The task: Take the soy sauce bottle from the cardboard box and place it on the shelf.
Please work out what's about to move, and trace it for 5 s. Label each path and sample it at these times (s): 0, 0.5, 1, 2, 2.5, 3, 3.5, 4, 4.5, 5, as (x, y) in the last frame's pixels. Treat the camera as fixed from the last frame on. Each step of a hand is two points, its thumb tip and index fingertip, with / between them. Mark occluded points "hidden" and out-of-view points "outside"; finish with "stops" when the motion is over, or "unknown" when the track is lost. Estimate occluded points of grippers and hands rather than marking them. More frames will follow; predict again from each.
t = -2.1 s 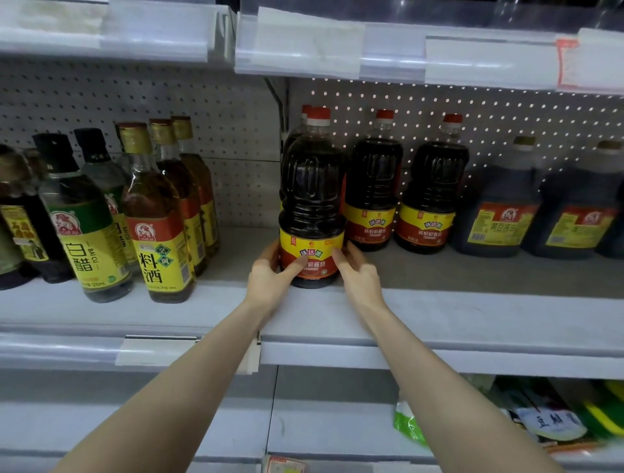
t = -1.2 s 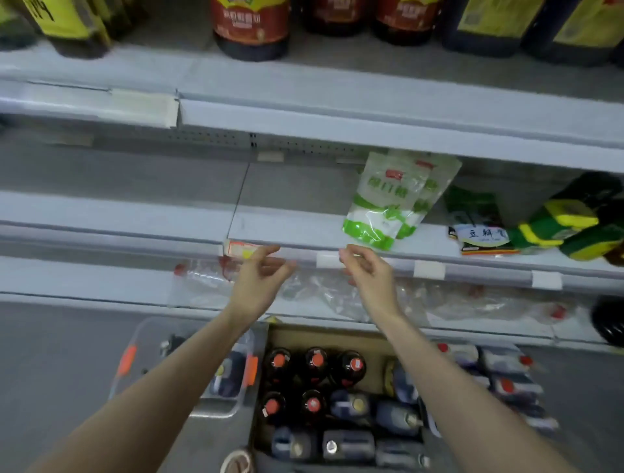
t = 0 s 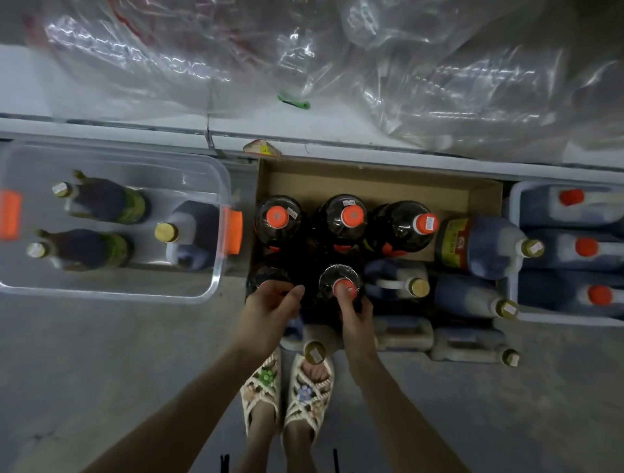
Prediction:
large red-capped soy sauce bottle: (340, 286) (341, 282) (357, 284) hidden hidden hidden hidden hidden hidden hidden
left hand: (298, 287)/(299, 293) (289, 281)/(288, 288) (296, 265)/(298, 273) unknown
right hand: (336, 286)/(352, 284) (333, 275)/(349, 274) (370, 250)/(377, 247) unknown

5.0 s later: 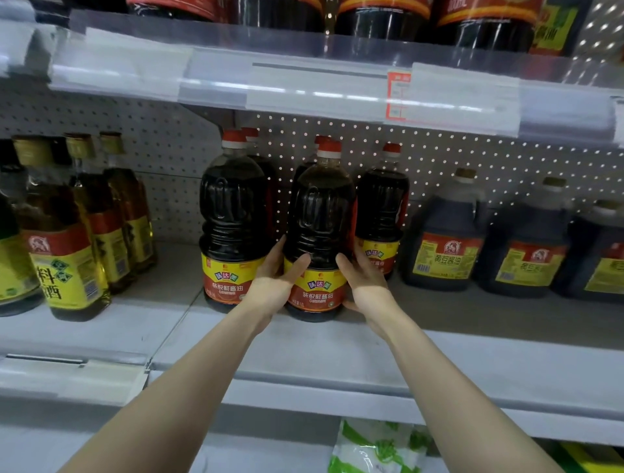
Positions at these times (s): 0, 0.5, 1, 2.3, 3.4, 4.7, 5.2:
large red-capped soy sauce bottle: (320, 232) (319, 229) (319, 227) (318, 224) (307, 231) stops
left hand: (306, 252)/(287, 228) (305, 247)/(285, 226) (307, 245)/(285, 225) (304, 245)/(285, 226) outside/(289, 459) outside outside
right hand: (337, 250)/(349, 232) (337, 246)/(349, 232) (335, 245)/(349, 232) (333, 246)/(344, 238) (352, 456)/(351, 447) outside outside

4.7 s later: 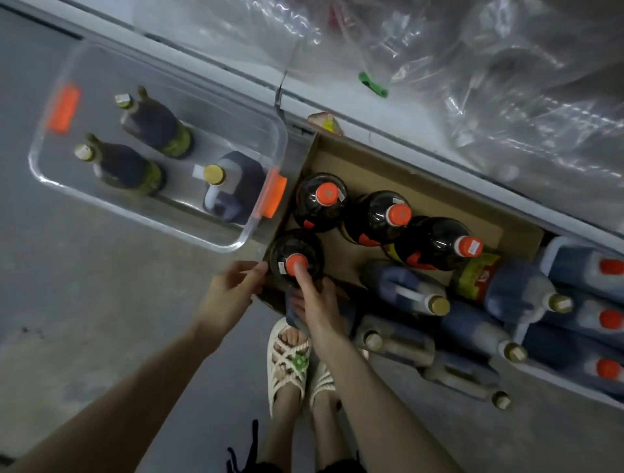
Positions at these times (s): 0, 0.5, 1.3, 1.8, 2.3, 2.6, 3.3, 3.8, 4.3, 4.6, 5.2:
large red-capped soy sauce bottle: (295, 257) (295, 257) (347, 266) hidden hidden hidden hidden hidden hidden hidden hidden
left hand: (264, 260)/(267, 266) (252, 255)/(255, 261) (293, 215)/(292, 216) unknown
right hand: (289, 258)/(306, 275) (286, 249)/(314, 263) (371, 171)/(369, 191) unknown

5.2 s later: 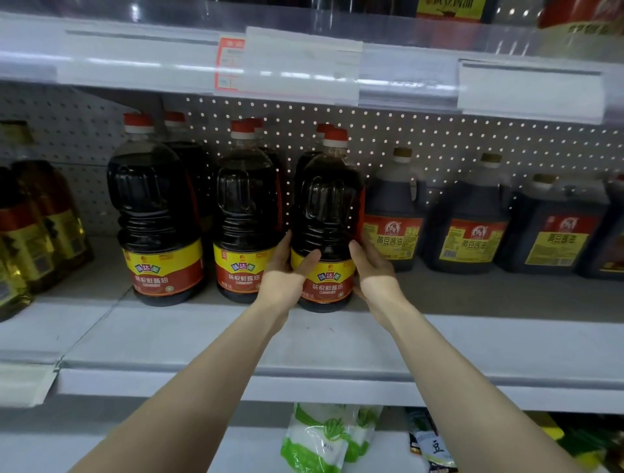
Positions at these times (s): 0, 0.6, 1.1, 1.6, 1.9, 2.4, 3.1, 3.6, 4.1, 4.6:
left hand: (316, 248)/(291, 226) (310, 280)/(293, 260) (304, 282)/(293, 264) (307, 280)/(294, 258) (308, 280)/(294, 258) (307, 279)/(291, 257) (310, 276)/(302, 264) (292, 468)/(287, 442) outside outside
right hand: (350, 239)/(354, 229) (342, 271)/(351, 258) (344, 280)/(350, 264) (340, 279)/(352, 262) (341, 277)/(352, 262) (340, 278)/(350, 263) (349, 278)/(358, 260) (331, 442)/(333, 425) outside outside

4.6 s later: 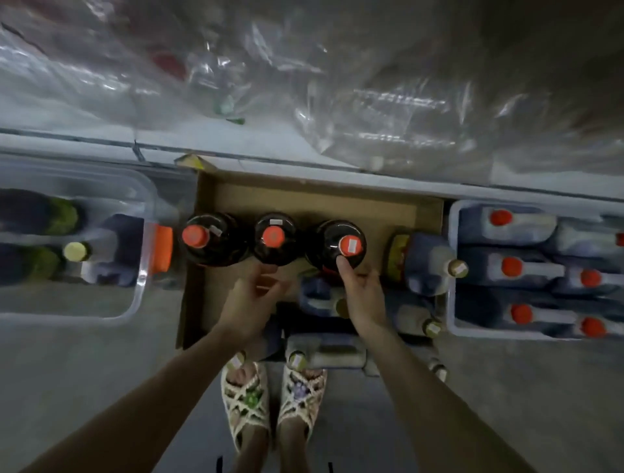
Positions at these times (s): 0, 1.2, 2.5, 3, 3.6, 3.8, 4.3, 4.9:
large red-capped soy sauce bottle: (336, 247) (385, 243) hidden hidden hidden hidden hidden hidden
left hand: (285, 280)/(280, 270) (296, 227)/(281, 210) unknown
right hand: (342, 255)/(356, 253) (397, 160)/(408, 158) unknown

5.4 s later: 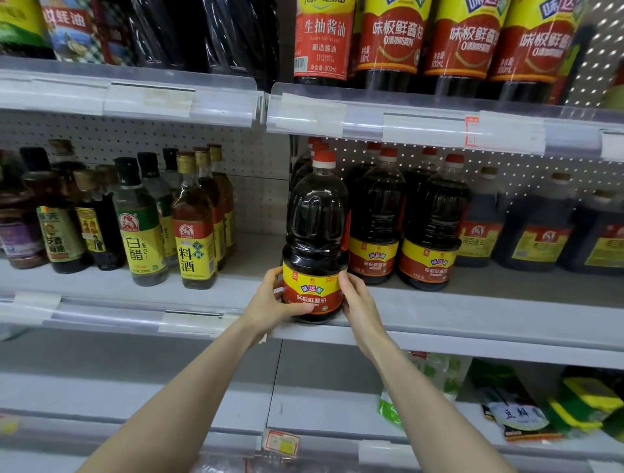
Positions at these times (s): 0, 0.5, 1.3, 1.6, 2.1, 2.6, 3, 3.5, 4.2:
left hand: (313, 306)/(291, 268) (315, 305)/(290, 271) (344, 342)/(304, 314) (369, 442)/(332, 418) outside outside outside outside outside
right hand: (337, 271)/(334, 268) (337, 268)/(334, 263) (383, 321)/(382, 315) (404, 414)/(399, 410) outside outside outside outside outside

